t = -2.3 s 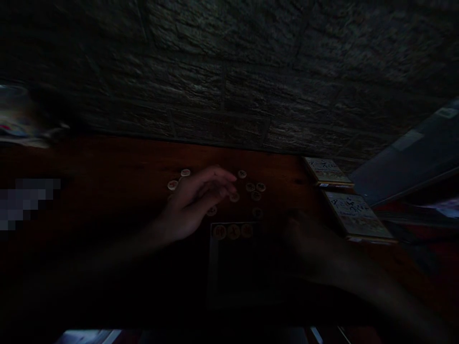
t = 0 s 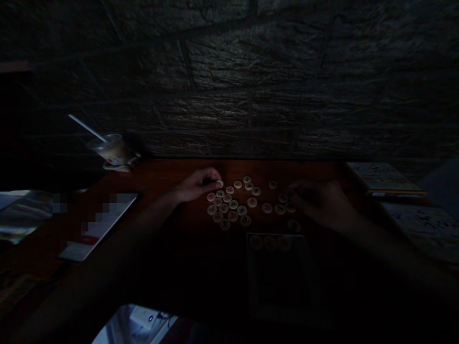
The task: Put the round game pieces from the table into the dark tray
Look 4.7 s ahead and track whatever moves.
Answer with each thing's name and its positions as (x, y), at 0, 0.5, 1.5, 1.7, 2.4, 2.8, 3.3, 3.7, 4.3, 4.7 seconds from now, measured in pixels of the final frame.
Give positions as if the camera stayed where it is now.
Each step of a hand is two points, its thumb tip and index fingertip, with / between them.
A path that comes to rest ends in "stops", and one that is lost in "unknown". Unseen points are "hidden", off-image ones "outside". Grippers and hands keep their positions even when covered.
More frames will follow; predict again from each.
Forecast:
round wooden game piece with red character: (219, 183) (267, 182) (275, 199) (277, 199) (277, 203) (273, 199) (278, 196) (279, 203) (280, 202) (274, 200)
left hand: (225, 186)/(222, 184) (269, 184)/(266, 171) (280, 204)/(279, 199) (282, 204)/(280, 200) (285, 210)/(293, 192) (280, 197)/(285, 193) (283, 199)/(283, 184) (281, 196)/(284, 189) (283, 195)/(280, 197) (280, 195)/(277, 190)
right hand: (290, 194)/(285, 196) (280, 190)/(272, 190) (272, 199)/(276, 205) (272, 200)/(277, 206) (270, 203)/(277, 204) (269, 207)/(274, 202) (274, 200)/(276, 199) (278, 195)/(279, 204) (273, 208)/(276, 199) (277, 209)/(269, 196)

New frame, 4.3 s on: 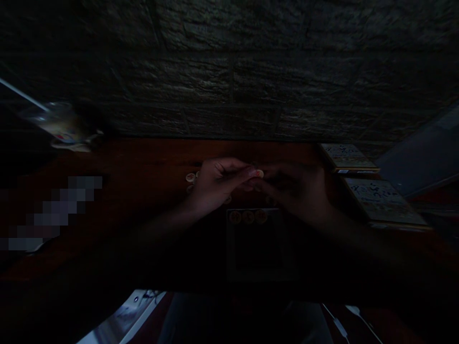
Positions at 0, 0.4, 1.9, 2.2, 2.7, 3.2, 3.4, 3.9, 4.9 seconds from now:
left hand: (262, 169)/(259, 172) (259, 169)/(257, 165) (261, 168)/(264, 171) (260, 168)/(263, 171) (263, 174)/(261, 169) (260, 172)/(261, 163) (258, 169)/(258, 164) (256, 163)/(257, 159) (256, 165)/(258, 165)
right hand: (252, 183)/(255, 175) (256, 184)/(249, 172) (255, 184)/(251, 163) (255, 184)/(254, 169) (256, 185)/(252, 168) (254, 180)/(257, 167) (256, 176)/(258, 170) (260, 168)/(253, 162) (259, 182)/(257, 172)

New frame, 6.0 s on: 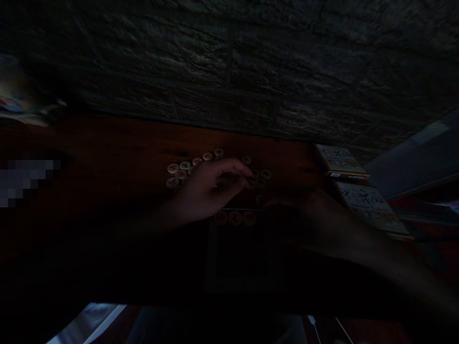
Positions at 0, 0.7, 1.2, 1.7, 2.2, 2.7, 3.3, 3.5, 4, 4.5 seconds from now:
round wooden game piece with red character: (207, 157) (207, 157) (207, 157) (207, 157) (207, 157) (208, 159) (238, 170) (249, 184) (251, 174) (261, 179)
left hand: (246, 182)/(252, 178) (222, 148)/(227, 146) (251, 205)/(261, 197) (250, 228)/(270, 206) (255, 232)/(269, 202) (213, 156)/(209, 157) (244, 169)/(249, 168) (258, 185)/(259, 166) (256, 184)/(255, 169) (256, 183)/(257, 175)
right hand: (275, 223)/(260, 218) (270, 208)/(266, 205) (269, 222)/(254, 219) (272, 223)/(250, 221) (270, 224)/(250, 219) (281, 190)/(271, 194) (277, 185)/(268, 186) (260, 177)/(254, 177) (251, 174)/(251, 174) (250, 190)/(254, 179)

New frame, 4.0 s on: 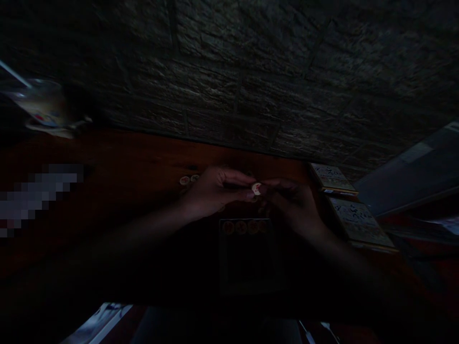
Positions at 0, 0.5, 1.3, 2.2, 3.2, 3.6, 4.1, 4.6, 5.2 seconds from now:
round wooden game piece with red character: (257, 189) (265, 194) (262, 192) (261, 196) (264, 198) (260, 191) (262, 195) stops
left hand: (260, 198)/(259, 185) (261, 197)/(261, 190) (264, 195)/(262, 182) (265, 204)/(266, 192) (267, 205)/(268, 194) (263, 199)/(262, 187) (263, 188)/(264, 194) (264, 203)/(264, 193) (263, 202)/(263, 190)
right hand: (257, 189)/(255, 189) (256, 203)/(258, 194) (262, 198)/(256, 194) (260, 196)/(258, 203) (264, 191)/(260, 201) (255, 202)/(257, 186) (256, 207)/(259, 191) stops

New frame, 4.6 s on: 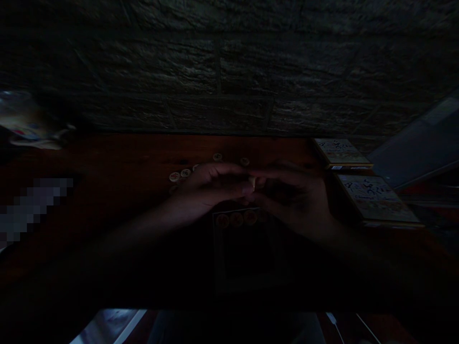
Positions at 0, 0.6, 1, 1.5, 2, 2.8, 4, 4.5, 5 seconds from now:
left hand: (255, 190)/(257, 178) (255, 189)/(255, 175) (258, 188)/(255, 174) (256, 192)/(253, 170) (254, 193)/(251, 169) (258, 198)/(253, 172) (254, 184)/(249, 166) (257, 190)/(251, 167) (255, 183)/(246, 168)
right hand: (248, 198)/(245, 175) (249, 199)/(244, 177) (249, 197)/(245, 179) (249, 198)/(245, 181) (249, 199)/(246, 180) (252, 197)/(248, 182) (245, 193)/(256, 184) (256, 176)/(258, 181) (247, 191)/(252, 180)

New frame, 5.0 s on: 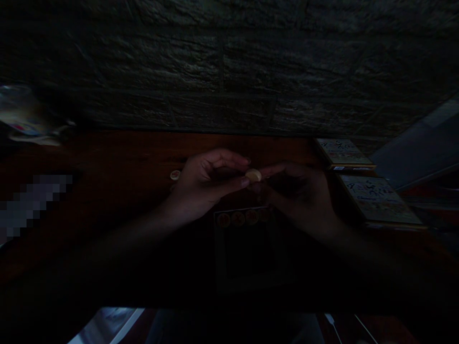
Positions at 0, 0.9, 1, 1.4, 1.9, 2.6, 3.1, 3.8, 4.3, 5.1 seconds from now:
round wooden game piece with red character: (253, 176) (253, 181) (252, 180) (253, 182) (254, 184) (260, 180) (264, 211) (265, 215) stops
left hand: (258, 182)/(249, 167) (256, 182)/(254, 163) (255, 182)/(253, 159) (256, 184)/(254, 159) (257, 183)/(256, 161) (252, 182)/(256, 184) (250, 183)/(254, 186) (249, 183)/(253, 184) (183, 114)/(189, 121) (207, 171)/(206, 170)
right hand: (250, 191)/(255, 179) (251, 194)/(254, 178) (251, 195)/(252, 177) (253, 195)/(253, 179) (255, 196)/(252, 181) (266, 193)/(259, 187) (274, 218)/(265, 213) (272, 219)/(260, 211) (280, 177)/(273, 176) (274, 182)/(267, 182)

